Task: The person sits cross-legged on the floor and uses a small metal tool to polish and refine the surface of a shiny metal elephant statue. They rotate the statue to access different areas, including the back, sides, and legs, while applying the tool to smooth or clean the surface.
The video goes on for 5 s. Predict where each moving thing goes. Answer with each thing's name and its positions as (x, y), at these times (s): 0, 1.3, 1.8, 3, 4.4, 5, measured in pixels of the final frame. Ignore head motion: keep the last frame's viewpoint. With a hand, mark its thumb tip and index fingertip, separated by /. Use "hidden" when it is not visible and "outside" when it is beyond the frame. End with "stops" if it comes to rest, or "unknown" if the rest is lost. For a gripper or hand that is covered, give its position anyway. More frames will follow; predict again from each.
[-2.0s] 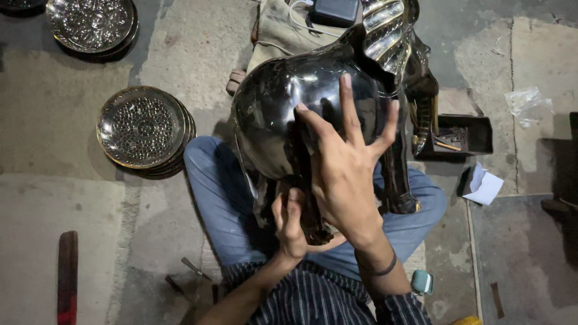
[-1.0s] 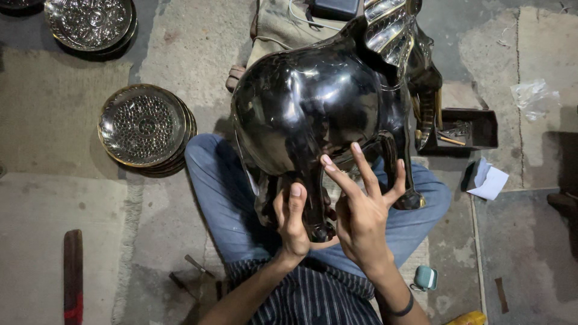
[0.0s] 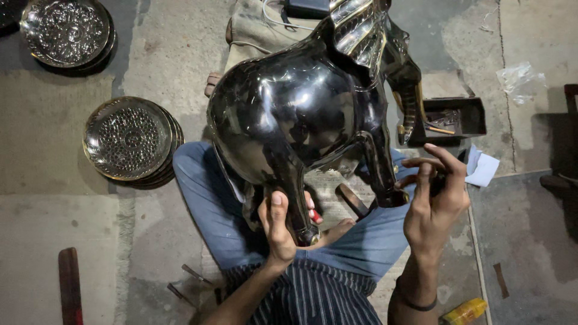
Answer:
shiny black metal elephant statue: (296, 113) (298, 114) (297, 110) (303, 117) (316, 175) (311, 188)
left hand: (273, 194)/(302, 202) (269, 197)/(297, 192) (274, 191)/(275, 213) (270, 194)/(291, 207) (276, 155)/(268, 154) (265, 170)/(261, 166)
right hand: (427, 159)/(430, 146) (416, 17)/(389, 34) (406, 6)/(371, 23) (394, 2)/(382, 19) (410, 216)/(396, 203) (398, 223)/(388, 217)

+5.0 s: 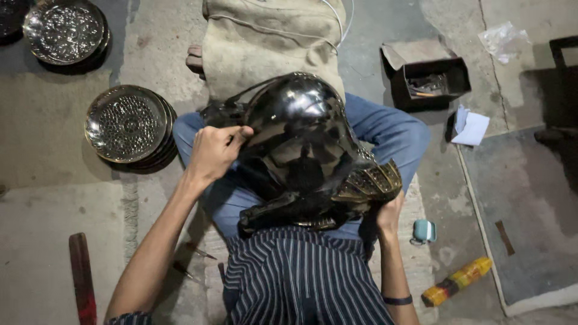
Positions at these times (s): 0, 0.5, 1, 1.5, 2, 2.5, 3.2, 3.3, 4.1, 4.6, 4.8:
shiny black metal elephant statue: (300, 152) (301, 154) (298, 151) (296, 147) (296, 143) (297, 143) (294, 140) (294, 140) (289, 133) stops
small metal divider compass: hidden (419, 203) (404, 209) (451, 183) (394, 152) (388, 146) (320, 88) (313, 86) (292, 82) (294, 86) (286, 84)
left hand: (250, 130)/(248, 131) (226, 129)/(233, 124) (199, 145)/(199, 140) (211, 136)/(219, 136) (214, 135)/(221, 141) (212, 137)/(221, 143) (214, 139)/(223, 143) (215, 139)/(223, 143) (216, 139)/(228, 147) stops
right hand: (390, 183)/(380, 180) (421, 191)/(417, 191) (399, 207)/(406, 198) (445, 173)/(457, 173) (397, 144)/(394, 142) (369, 154)/(381, 130) (317, 108)/(320, 88) (316, 101)/(311, 80) (301, 79)/(296, 73) (305, 85)/(309, 76) (293, 85)/(279, 77)

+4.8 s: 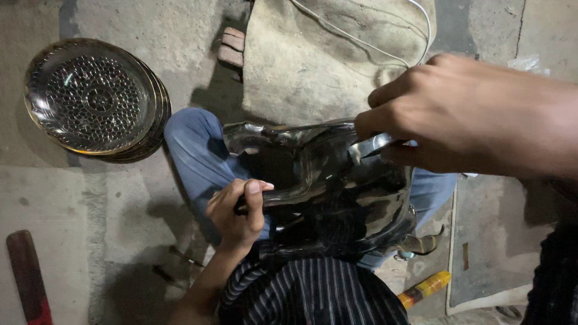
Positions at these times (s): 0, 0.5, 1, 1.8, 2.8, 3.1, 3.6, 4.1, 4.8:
shiny black metal elephant statue: (348, 188) (349, 186) (348, 194) (347, 214) (346, 190) (350, 192) (345, 197) (346, 189) (349, 192)
small metal divider compass: (375, 144) (365, 137) (379, 136) hidden (388, 157) (375, 138) (366, 143) (356, 148) (397, 153)
left hand: (253, 180)/(262, 188) (253, 179)/(265, 185) (254, 177)/(261, 184) (254, 173)/(261, 175) (249, 176)/(258, 180) (250, 177)/(260, 182) (251, 177)/(261, 183) (250, 177)/(261, 182) (249, 172)/(257, 174)
right hand: (389, 155)/(362, 128) (386, 147)/(372, 136) (385, 150)/(377, 128) (364, 186)/(382, 178) (396, 165)/(408, 155) (397, 126)/(399, 104) (373, 148)/(370, 137) (374, 127)/(369, 119) (406, 164)/(411, 145)

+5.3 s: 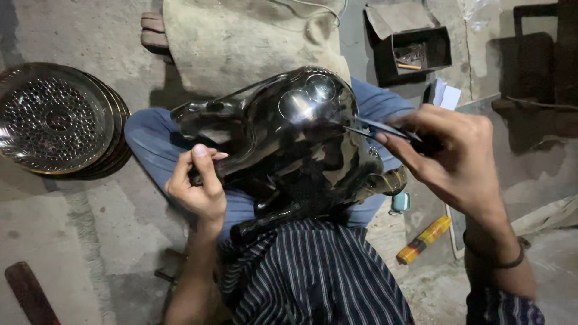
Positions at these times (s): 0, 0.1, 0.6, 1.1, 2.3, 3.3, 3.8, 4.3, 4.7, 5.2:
small metal divider compass: (387, 132) (387, 130) (368, 124) (361, 119) hidden hidden hidden (373, 185) (381, 180) (377, 173)
right hand: (385, 136)/(389, 116) (380, 135)/(382, 116) (363, 139)/(362, 115) (365, 131)/(383, 117) (355, 180)/(340, 151) (369, 75)/(355, 81) (338, 129)/(348, 115) (369, 193)/(381, 170) (361, 184)/(370, 163) (359, 178)/(370, 158)

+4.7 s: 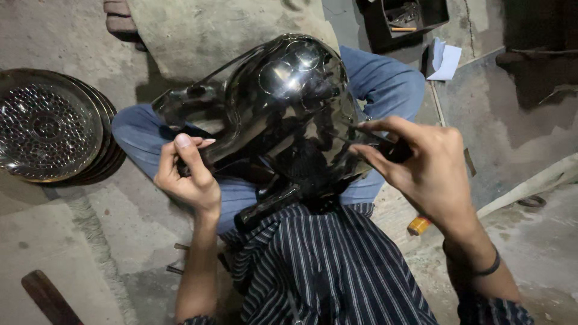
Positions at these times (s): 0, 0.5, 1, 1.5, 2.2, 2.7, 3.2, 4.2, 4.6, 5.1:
small metal divider compass: (377, 143) (372, 136) (360, 123) hidden hidden hidden hidden (374, 168) (372, 168) (370, 158)
right hand: (357, 149)/(364, 126) (354, 143)/(364, 120) (357, 136)/(371, 120) (331, 164)/(332, 154) (337, 162)/(343, 134) (363, 140)/(343, 115) (349, 131)/(338, 119) (360, 175)/(374, 155) (360, 172)/(371, 152) (361, 161)/(372, 157)

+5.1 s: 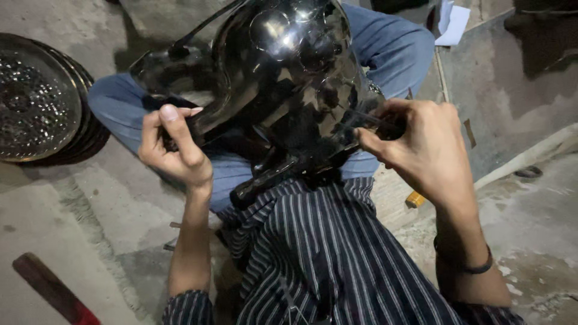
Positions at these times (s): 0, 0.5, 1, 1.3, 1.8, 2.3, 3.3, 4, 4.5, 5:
shiny black metal elephant statue: (291, 81) (290, 85) (288, 80) (285, 81) (288, 83) (286, 79) (288, 84) (285, 77) (284, 80) (279, 78)
small metal divider compass: (372, 125) (338, 138) (349, 141) (346, 148) (373, 121) (357, 97) (306, 24) outside outside hidden
left hand: (167, 108)/(184, 114) (167, 111)/(182, 117) (164, 108)/(181, 115) (162, 114)/(179, 119) (162, 116)/(180, 122) (160, 110)/(180, 112) (172, 100)/(193, 105) (173, 101)/(197, 104) stops
right hand: (363, 128)/(374, 123) (343, 155)/(343, 146) (342, 150)/(353, 127) (337, 151)/(345, 130) (382, 128)/(346, 115) (362, 128)/(357, 122) (320, 41)/(306, 13) (286, 15)/outside (268, 15)/outside (218, 17)/outside

